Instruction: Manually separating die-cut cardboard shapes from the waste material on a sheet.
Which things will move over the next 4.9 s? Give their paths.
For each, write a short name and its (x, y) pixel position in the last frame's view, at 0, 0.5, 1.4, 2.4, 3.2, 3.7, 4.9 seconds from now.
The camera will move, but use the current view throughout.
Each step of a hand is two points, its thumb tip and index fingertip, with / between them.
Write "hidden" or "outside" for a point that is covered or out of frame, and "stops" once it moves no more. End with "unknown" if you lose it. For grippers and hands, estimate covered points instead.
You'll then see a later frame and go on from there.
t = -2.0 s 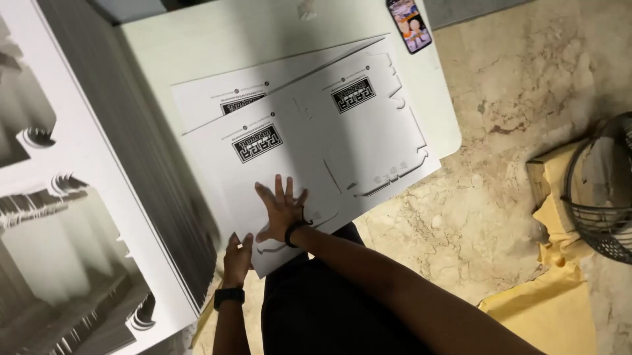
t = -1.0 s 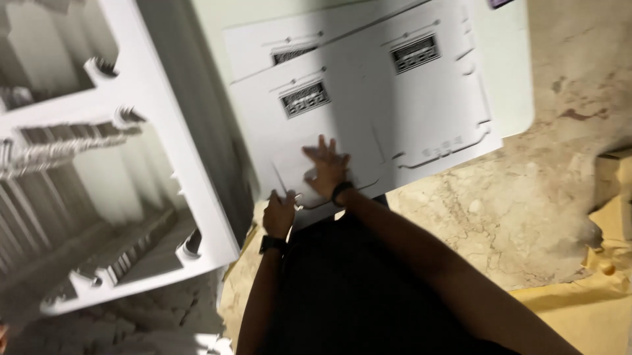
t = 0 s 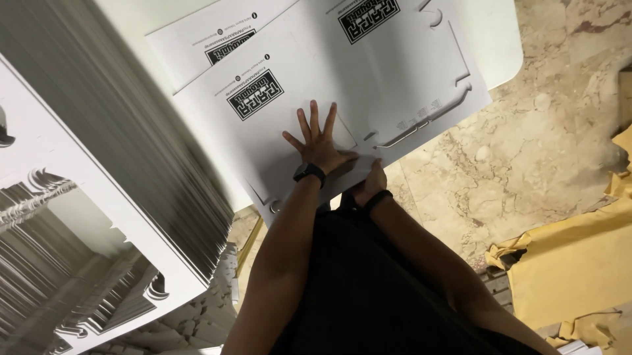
white die-cut cardboard sheets: (331, 89) (333, 90) (330, 89) (330, 86) (316, 84) (314, 84) (326, 85)
white cardboard box blanks with black logo: (278, 128) (278, 128) (278, 128) (278, 128) (274, 124) (266, 122) (281, 122)
left hand: (353, 158)/(333, 104) (352, 160)/(335, 103) (326, 143)/(304, 114) (216, 129)/(207, 131) (224, 137)/(216, 143) (235, 158)/(225, 149) (254, 164)/(238, 162)
right hand: (379, 154)/(365, 163) (374, 161)/(358, 167) (370, 160)/(362, 169) (259, 124)/(266, 130) (225, 132)/(237, 136) (225, 159)/(248, 159) (254, 169)/(268, 163)

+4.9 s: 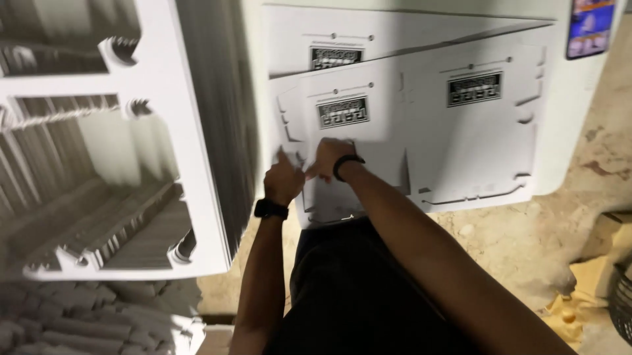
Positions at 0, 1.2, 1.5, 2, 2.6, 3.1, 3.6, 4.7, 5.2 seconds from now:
white die-cut cardboard sheets: (405, 133) (410, 129) (412, 121) (414, 124) (419, 120) (409, 129) (418, 126) (416, 131) (420, 140)
left hand: (299, 167)/(284, 157) (280, 95)/(270, 85) (299, 93)/(291, 76) (289, 114)/(279, 94) (407, 127)/(384, 80) (411, 134)/(393, 83) (412, 136)/(390, 89) (404, 136)/(381, 92) (405, 140)/(383, 93)
right hand: (305, 175)/(320, 176) (330, 123)/(344, 146) (327, 125)/(338, 142) (385, 67)/(392, 55) (388, 80)/(391, 77) (400, 87)/(404, 76) (421, 122)/(427, 89) (530, 137)/(552, 127) (550, 149)/(556, 136)

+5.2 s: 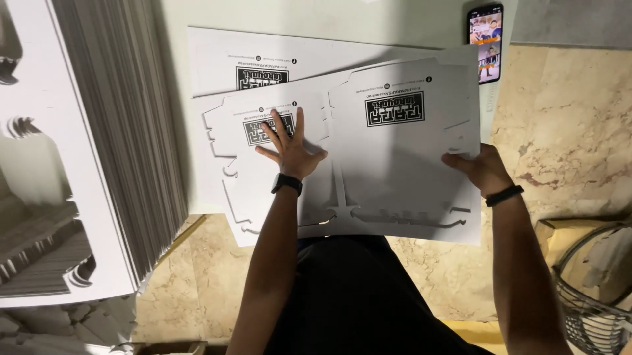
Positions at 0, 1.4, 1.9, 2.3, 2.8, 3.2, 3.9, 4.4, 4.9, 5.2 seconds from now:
white die-cut cardboard sheets: (336, 153) (324, 180) (324, 181) (339, 152) (328, 159) (327, 171) (375, 179) (340, 158) (315, 151) (336, 169)
white cardboard box blanks with black logo: (276, 160) (274, 164) (272, 163) (273, 167) (273, 167) (271, 171) (258, 207) outside outside outside
left hand: (324, 153)/(300, 110) (327, 169)/(306, 125) (308, 172)/(305, 127) (244, 220)/(207, 229) (228, 245)/(228, 247) (227, 241)/(248, 237) (243, 255)/(258, 261) outside outside outside
right hand: (443, 160)/(450, 149) (388, 223)/(404, 229) (468, 259)/(493, 280) (445, 154)/(465, 153) (368, 189)/(382, 165) (293, 239)/(296, 226) (411, 205)/(388, 216) (349, 189)/(345, 196) (310, 183)/(313, 192) (288, 213)/(291, 210)

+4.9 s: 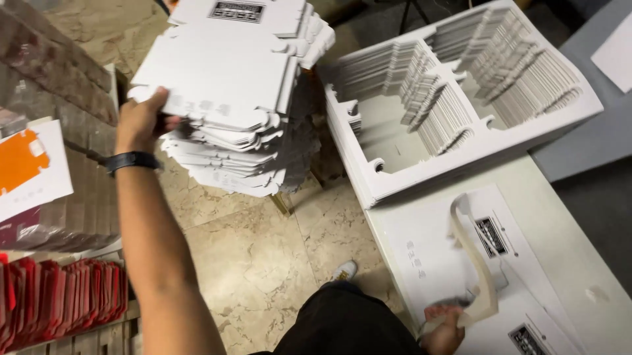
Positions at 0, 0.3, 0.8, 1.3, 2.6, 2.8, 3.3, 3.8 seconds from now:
white die-cut cardboard sheets: (494, 301) (494, 324) (488, 312) (479, 314) (498, 323) (489, 311) (492, 314) (485, 314)
left hand: (166, 89)/(167, 98) (118, 90)/(129, 135) (448, 274)/(446, 274) (469, 310)/(478, 298) (507, 323)/(506, 317) (496, 309)/(491, 301) (481, 315)/(479, 303) (477, 318)/(464, 312)
right hand: (456, 305)/(447, 311) (423, 295)/(416, 296) (404, 297)/(430, 289) outside (503, 320)/(494, 329) (506, 317)/(495, 327) (494, 329)/(496, 347) (496, 325)/(490, 341)

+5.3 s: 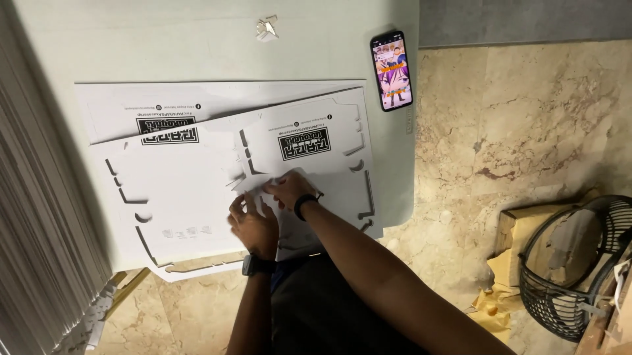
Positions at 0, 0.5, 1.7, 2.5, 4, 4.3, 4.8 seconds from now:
white die-cut cardboard sheets: (247, 182) (256, 183) (261, 185) (256, 182) (253, 179) (265, 178) (259, 183)
left hand: (263, 207)/(249, 194) (259, 196)/(260, 200) (258, 196)/(259, 195) (259, 180)/(255, 187) (263, 185)/(265, 188) (272, 189)/(264, 189) (262, 184)/(261, 180)
right hand: (266, 187)/(275, 196) (273, 190)/(274, 196) (267, 187)/(272, 196) (266, 189)/(272, 200) (261, 203)/(277, 210) (276, 208)/(284, 202) (276, 203)/(281, 204)

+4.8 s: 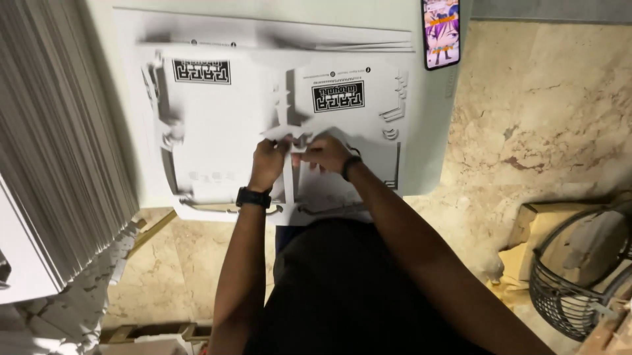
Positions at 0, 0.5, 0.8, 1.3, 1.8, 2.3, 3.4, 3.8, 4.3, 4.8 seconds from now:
white die-cut cardboard sheets: (286, 136) (288, 137) (287, 139) (287, 138) (288, 151) (285, 142) (290, 150) (285, 145) (286, 148) (288, 153)
left hand: (290, 136)/(289, 134) (283, 137)/(271, 141) (293, 209)/(269, 183) (264, 221)/(258, 210) (262, 220)/(257, 208) (262, 222)/(256, 212) (263, 223)/(259, 209) (261, 224)/(257, 208) (262, 226)/(261, 210) (256, 227)/(256, 212)
right hand: (301, 158)/(306, 161) (386, 220)/(403, 189) (392, 212)/(396, 182) (388, 215)/(397, 184) (397, 236)/(399, 202) (391, 220)/(399, 185) (396, 231)/(406, 199) (390, 217)/(397, 183) (398, 220)/(402, 189) (398, 230)/(402, 195)

